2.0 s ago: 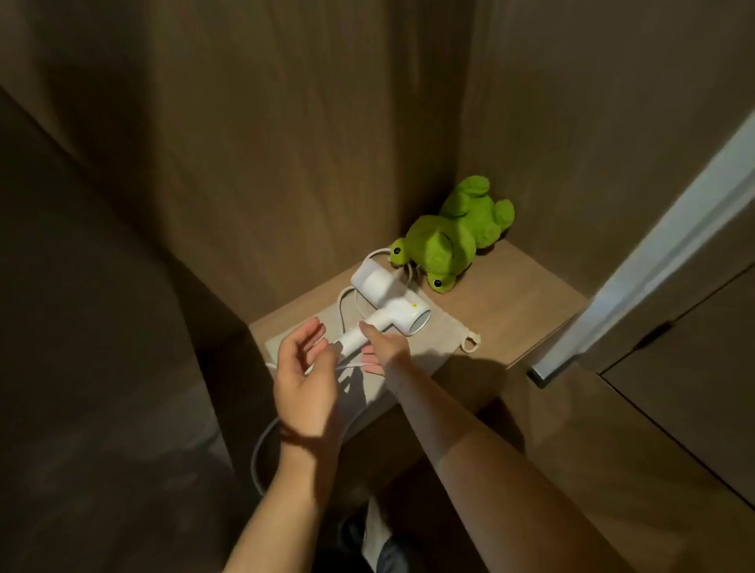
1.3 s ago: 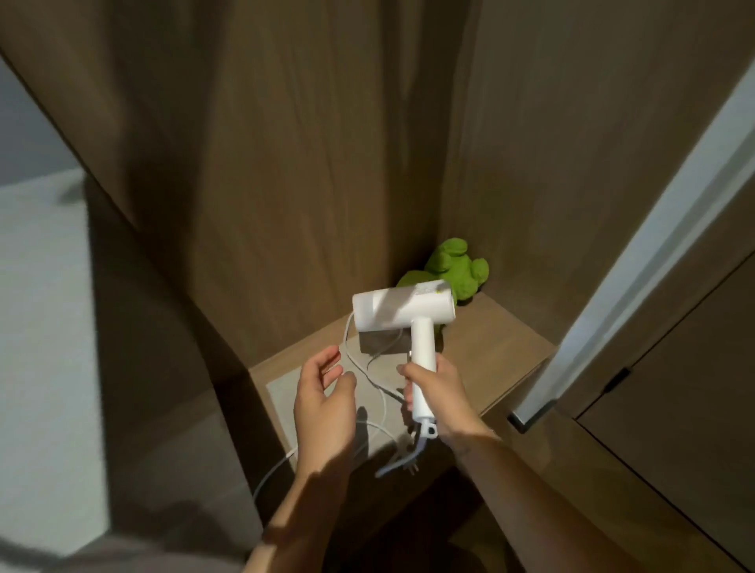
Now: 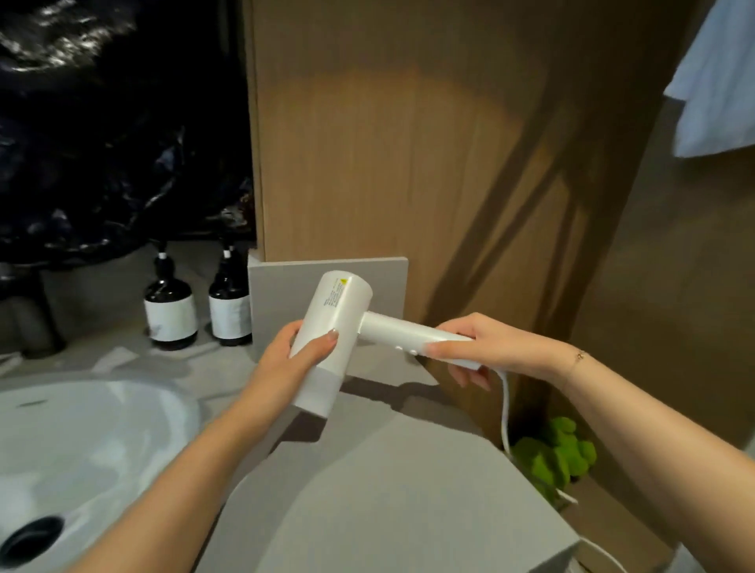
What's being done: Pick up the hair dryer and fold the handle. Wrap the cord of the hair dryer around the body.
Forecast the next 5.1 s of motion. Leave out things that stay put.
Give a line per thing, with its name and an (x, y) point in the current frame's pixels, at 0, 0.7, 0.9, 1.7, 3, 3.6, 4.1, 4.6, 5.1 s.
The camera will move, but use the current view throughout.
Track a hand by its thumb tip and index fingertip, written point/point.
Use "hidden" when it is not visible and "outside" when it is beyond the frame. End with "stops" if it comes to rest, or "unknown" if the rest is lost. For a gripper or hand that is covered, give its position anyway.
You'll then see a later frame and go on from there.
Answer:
white folding hair dryer with cord: (340, 331) (276, 346) (278, 348) (273, 351) (302, 375) (252, 326) (283, 328) (266, 317) (274, 322)
left hand: (334, 332)/(326, 322) (267, 333)/(274, 338) (268, 335)/(274, 342) (264, 336)/(267, 347) (263, 330)/(258, 339) (203, 328)/(211, 333) (251, 339)/(276, 345) (235, 331)/(267, 337) (220, 313)/(213, 312)
right hand: (421, 348)/(425, 362) (368, 330)/(378, 361) (375, 337)/(378, 365) (367, 337)/(360, 352) (367, 335)/(368, 357) (374, 320)/(371, 340) (380, 346)/(379, 340) (392, 368)/(383, 355) (363, 382)/(350, 377)

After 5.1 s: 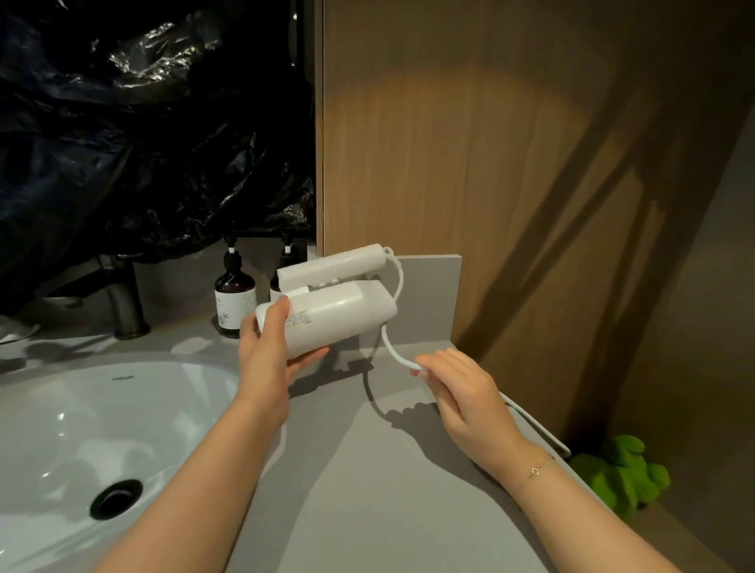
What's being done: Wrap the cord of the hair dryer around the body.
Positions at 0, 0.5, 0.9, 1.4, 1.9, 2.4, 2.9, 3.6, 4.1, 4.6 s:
white folding hair dryer with cord: (334, 311) (368, 365) (371, 383) (367, 389) (368, 410) (360, 334) (366, 329) (370, 333) (381, 348) (392, 362)
left hand: (285, 301)/(278, 301) (323, 328)/(331, 325) (331, 340)/(344, 336) (329, 347)/(346, 343) (334, 355)/(356, 353) (315, 326)/(332, 331) (316, 320)/(324, 328) (320, 310)/(317, 305) (336, 319)/(343, 316) (347, 322)/(359, 325)
right hand: (419, 373)/(406, 368) (441, 353)/(432, 356) (440, 351)/(431, 359) (443, 350)/(429, 355) (477, 332)/(459, 336) (457, 340)/(443, 355) (420, 378)/(419, 384) (436, 359)/(436, 353) (457, 314)/(466, 338) (456, 313)/(497, 315)

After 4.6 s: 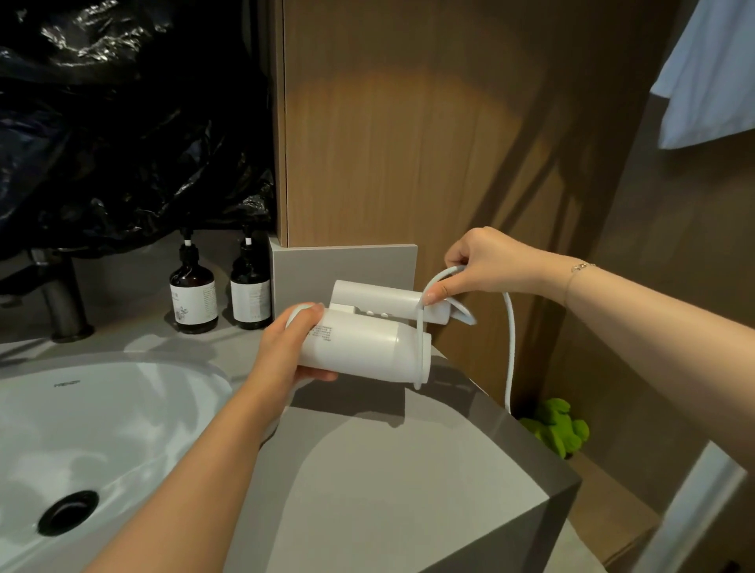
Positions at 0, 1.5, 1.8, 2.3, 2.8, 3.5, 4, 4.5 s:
white folding hair dryer with cord: (365, 340) (329, 310) (322, 308) (329, 313) (355, 333) (368, 339) (355, 350) (334, 338)
left hand: (320, 307)/(330, 309) (284, 309)/(295, 314) (272, 304)/(275, 310) (287, 300)/(274, 295) (317, 309)/(312, 304) (332, 312)/(332, 305) (318, 319)/(326, 317) (293, 315)/(301, 325)
right hand: (421, 292)/(454, 293) (402, 352)/(404, 362) (398, 359)/(395, 359) (415, 327)/(423, 333) (424, 308)/(415, 314) (429, 293)/(430, 299) (407, 305)/(418, 308) (403, 299)/(397, 315)

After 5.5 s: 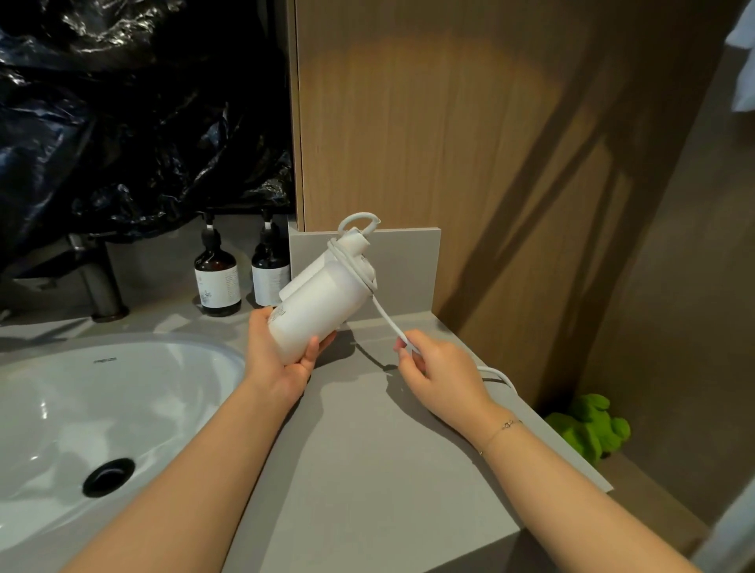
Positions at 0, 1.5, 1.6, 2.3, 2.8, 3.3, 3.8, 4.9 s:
white folding hair dryer with cord: (322, 300) (374, 315) (371, 319) (372, 338) (372, 325) (344, 303) (313, 295) (323, 302)
left hand: (285, 308)/(299, 311) (329, 293)/(330, 291) (328, 293)/(331, 290) (333, 299)/(346, 303) (328, 290)/(344, 305) (310, 300)/(326, 306) (280, 305)/(296, 305) (290, 297)/(291, 310)
right hand: (401, 348)/(396, 349) (438, 289)/(479, 286) (438, 280)/(456, 284) (432, 273)/(429, 279) (439, 257)/(428, 264) (418, 279)/(405, 284) (388, 321)/(388, 330) (412, 344)/(408, 341)

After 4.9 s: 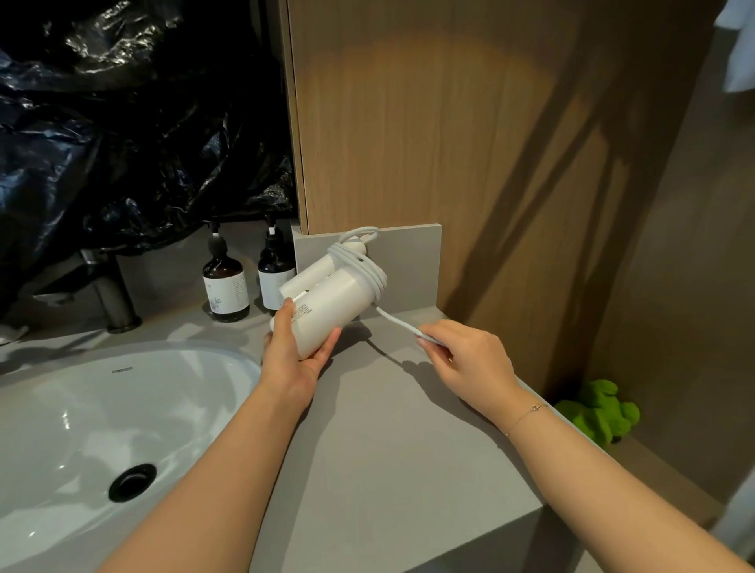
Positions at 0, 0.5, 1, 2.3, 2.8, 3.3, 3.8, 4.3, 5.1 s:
white folding hair dryer with cord: (330, 302) (352, 328) (376, 329) (393, 335) (370, 319) (341, 310) (331, 310) (326, 315) (367, 329)
left hand: (298, 299)/(299, 312) (318, 319)/(307, 321) (344, 320)/(336, 315) (351, 318)/(361, 320) (332, 310)/(353, 317) (317, 317)/(345, 321) (305, 318)/(322, 319) (291, 312)/(287, 321) (337, 312)/(327, 307)
right hand: (419, 339)/(415, 336) (427, 351)/(431, 341) (441, 297)/(448, 301) (437, 260)/(442, 280) (433, 274)/(437, 298) (408, 317)/(399, 321) (393, 340)/(386, 329) (409, 352)/(406, 351) (422, 273)/(426, 278)

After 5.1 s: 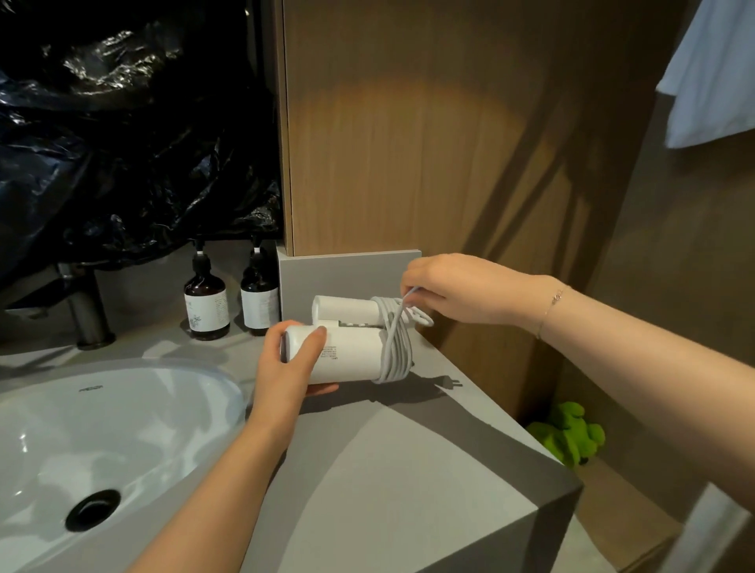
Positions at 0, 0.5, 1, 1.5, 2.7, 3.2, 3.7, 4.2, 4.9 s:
white folding hair dryer with cord: (349, 350) (357, 353) (372, 365) (379, 382) (366, 380) stops
left hand: (320, 333)/(310, 328) (326, 333)/(318, 326) (338, 339)/(340, 336) (349, 347)/(354, 350) (333, 350)/(333, 369) (328, 335)/(336, 335) (401, 313)/(409, 326) (405, 311)/(408, 310) (413, 322)/(421, 324)
right hand: (403, 298)/(406, 302) (430, 306)/(445, 300) (419, 301)/(442, 295) (435, 316)/(446, 328) (441, 300)/(441, 324) (429, 297)/(424, 321) (428, 316)/(421, 314) (438, 351)/(429, 342) (436, 350)/(426, 344)

